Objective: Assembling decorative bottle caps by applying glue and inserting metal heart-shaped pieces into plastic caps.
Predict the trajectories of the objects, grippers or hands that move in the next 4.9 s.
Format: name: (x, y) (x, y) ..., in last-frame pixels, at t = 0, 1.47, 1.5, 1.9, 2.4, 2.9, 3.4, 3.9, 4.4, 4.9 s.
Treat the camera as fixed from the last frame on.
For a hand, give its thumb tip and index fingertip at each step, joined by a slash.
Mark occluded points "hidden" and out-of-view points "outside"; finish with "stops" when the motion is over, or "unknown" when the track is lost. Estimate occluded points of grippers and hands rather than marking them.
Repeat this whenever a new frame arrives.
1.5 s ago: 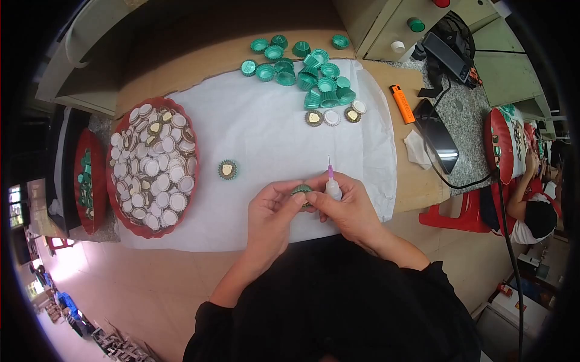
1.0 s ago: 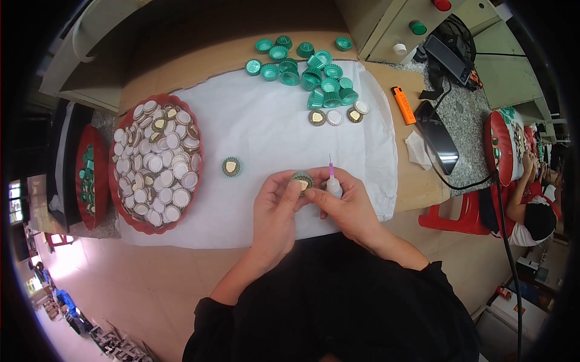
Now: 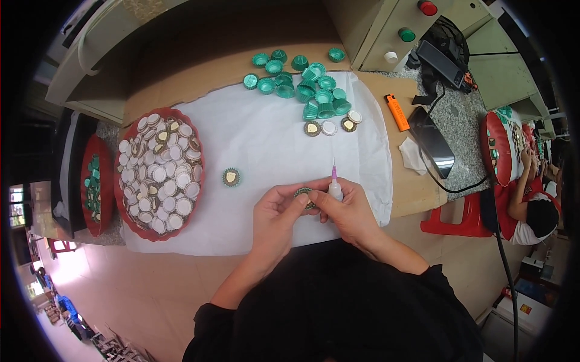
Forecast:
glue bottle with purple nozzle: (335, 190) (341, 185) (342, 185) (360, 116) (319, 91) (362, 93) (360, 168) (330, 169) (365, 173) (342, 194)
green cap with heart insert: (305, 198) (237, 187) stops
green fluted plastic cap: hidden hidden hidden hidden hidden (321, 147) (304, 161) (303, 191) (295, 184) (294, 181)
pile of green plastic caps: (308, 88) (308, 88) (308, 88) (298, 85) (308, 114) stops
left hand: (306, 196)/(309, 188) (235, 191)/(231, 177) (230, 189)/(226, 175) (249, 72)/(237, 61) (292, 95)/(277, 89) (318, 157)/(299, 139) (314, 170)/(296, 162) (288, 190)/(301, 176) (276, 185)/(297, 172) (274, 182)/(295, 172)
right hand: (312, 195)/(308, 190) (323, 194)/(320, 191) (324, 193)/(321, 191) (351, 119)/(347, 105) (321, 101)/(314, 73) (348, 93)/(355, 85) (363, 159)/(351, 149) (336, 169)/(333, 156) (360, 183)/(363, 162) (328, 207)/(343, 183)

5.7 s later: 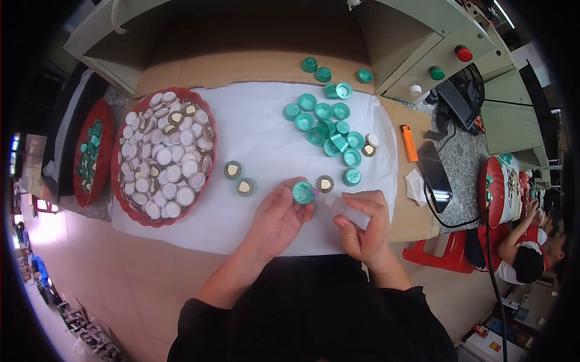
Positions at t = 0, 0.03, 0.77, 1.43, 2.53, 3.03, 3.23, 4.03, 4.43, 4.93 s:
glue bottle with purple nozzle: (348, 211) (348, 211) (357, 209) (353, 198) (380, 184) (360, 193) (356, 187) (345, 193) (361, 204) (356, 223)
green fluted plastic cap: (303, 192) (303, 192) (306, 197) (303, 199) (301, 193) (294, 193) (295, 194) (302, 200) (311, 203) (314, 206)
round metal heart insert: (324, 184) (324, 184) (324, 184) (324, 184) (324, 184) (324, 184) (324, 184) (331, 190) (337, 197) (329, 212)
left hand: (284, 188)/(305, 182) (284, 188)/(305, 182) (290, 191)/(311, 184) (287, 190)/(313, 186) (281, 189)/(305, 183) (274, 190)/(299, 182) (276, 191)/(300, 182) (283, 197)/(304, 185) (294, 201)/(312, 189) (309, 215)/(317, 193)
right hand: (333, 220)/(353, 200) (333, 221)/(353, 200) (343, 220)/(357, 199) (342, 203)/(348, 188) (377, 196)/(381, 176) (360, 192)/(354, 184) (344, 195)/(351, 184) (328, 200)/(346, 187) (336, 212)/(343, 189) (331, 226)/(338, 204)

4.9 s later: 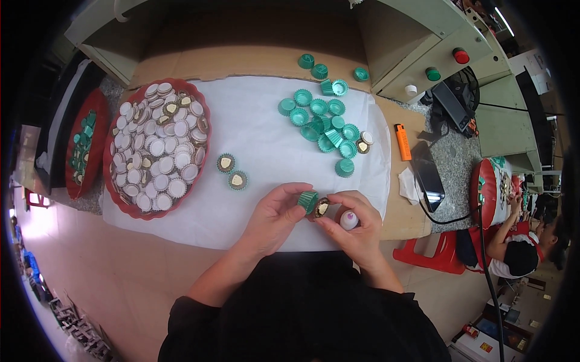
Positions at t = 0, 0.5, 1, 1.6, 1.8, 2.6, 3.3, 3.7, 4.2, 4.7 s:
glue bottle with purple nozzle: (349, 219) (342, 220) (340, 218) (338, 218) (338, 217) (330, 216) (341, 200) (340, 203) (342, 203) (335, 206)
round metal heart insert: (322, 207) (315, 208) (315, 207) (315, 204) (315, 205) (311, 203) (309, 207) (306, 196) (309, 204) (305, 208)
right hand: (323, 222)/(331, 199) (318, 220)/(327, 199) (318, 220)/(325, 199) (317, 217)/(326, 199) (315, 218)/(326, 199) (314, 213)/(322, 199) (319, 205)/(318, 203) (319, 204)/(317, 196) (321, 205)/(317, 194) (311, 212)/(309, 200)

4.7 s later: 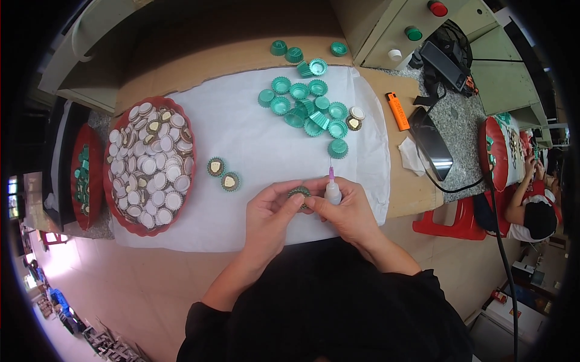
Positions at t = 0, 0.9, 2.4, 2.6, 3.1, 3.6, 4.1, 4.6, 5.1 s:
glue bottle with purple nozzle: (333, 191) (334, 189) (334, 184) (335, 183) (333, 184) (338, 184) (354, 183) (375, 172) (366, 175)
green fluted plastic cap: (300, 196) (304, 198) (300, 191) (304, 189) (301, 192) (270, 176) (252, 172) (236, 168) (236, 168)
round metal heart insert: (300, 198) (304, 199) (300, 192) (304, 189) (301, 192) (274, 175) (256, 171) (240, 168) (240, 168)
green fluted plastic cap: hidden hidden hidden hidden hidden hidden (313, 127) (315, 127) (303, 137)
left hand: (301, 198)/(303, 184) (300, 197)/(304, 186) (299, 193)/(299, 177) (299, 193)/(299, 175) (303, 198)/(300, 180) (275, 183)/(270, 169) (251, 165)/(244, 147) (315, 139)/(311, 119) (301, 149)/(300, 128)
right hand: (308, 201)/(306, 189) (310, 197)/(308, 192) (311, 191)/(310, 185) (312, 189)/(310, 184) (311, 192)/(307, 185) (316, 190)/(313, 186) (331, 190)/(327, 187) (378, 167)/(373, 161) (367, 169)/(360, 159)

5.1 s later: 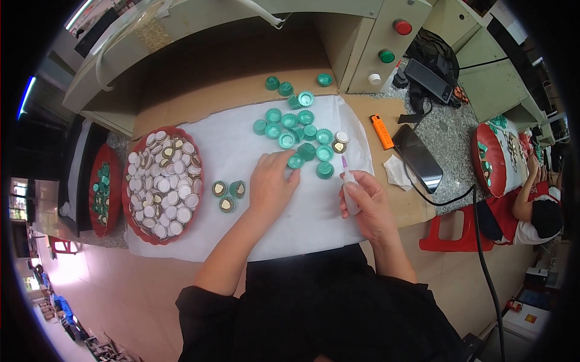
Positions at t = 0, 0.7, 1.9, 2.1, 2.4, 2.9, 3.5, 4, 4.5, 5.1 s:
glue bottle with purple nozzle: (351, 192) (322, 196) (347, 196) (339, 204) (330, 209) (325, 207) (324, 208) (319, 210) (331, 204) (333, 196)
green fluted plastic cap: (295, 161) (292, 201) (283, 198) (284, 197) (284, 197) (284, 197) (284, 196) (284, 197) (288, 199) (290, 203)
left hand: (295, 172)/(293, 154) (301, 213)/(290, 193) (270, 198)/(288, 189) (271, 200)/(285, 188) (271, 196)/(283, 186) (271, 198)/(285, 189) (273, 197)/(285, 188) (270, 198)/(285, 189) (276, 199)/(288, 187) (277, 198)/(296, 190)
right hand: (351, 186)/(345, 178) (326, 189)/(321, 184) (335, 203)/(344, 185) (327, 211)/(338, 194) (318, 217)/(330, 198) (312, 217)/(325, 197) (312, 218)/(323, 199) (308, 219)/(316, 200) (320, 213)/(329, 194) (321, 204)/(329, 188)

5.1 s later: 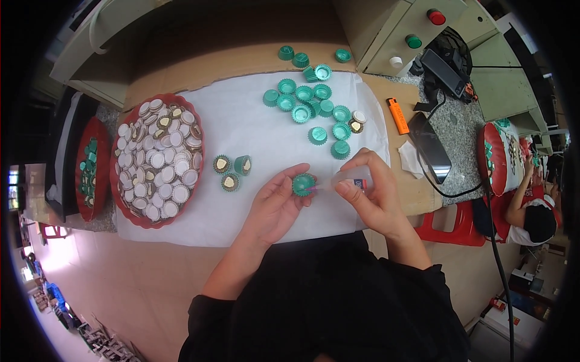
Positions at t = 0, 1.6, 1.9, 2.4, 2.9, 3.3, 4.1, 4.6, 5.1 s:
glue bottle with purple nozzle: (353, 179) (367, 167) (389, 150) (369, 125) (366, 129) (371, 129) (360, 196) (344, 206) (343, 207)
green fluted plastic cap: (303, 184) (296, 180) (303, 185) (304, 186) (305, 187) (307, 187) (311, 188) stops
round metal heart insert: (355, 126) (355, 126) (355, 126) (356, 125) (356, 129) (360, 127) (332, 187) (317, 191) (317, 193)
left hand: (286, 178)/(306, 169) (281, 177)/(301, 166) (288, 182)/(305, 172) (288, 183)/(306, 173) (291, 185)/(308, 172) (293, 186)/(308, 173) (305, 196)/(311, 174) stops
right hand: (340, 188)/(348, 171) (359, 173)/(365, 157) (383, 159)/(390, 143) (358, 130)/(371, 122) (357, 137)/(369, 130) (362, 135)/(368, 121) (336, 202)/(341, 182) (326, 207)/(329, 182) (327, 208)/(328, 182)

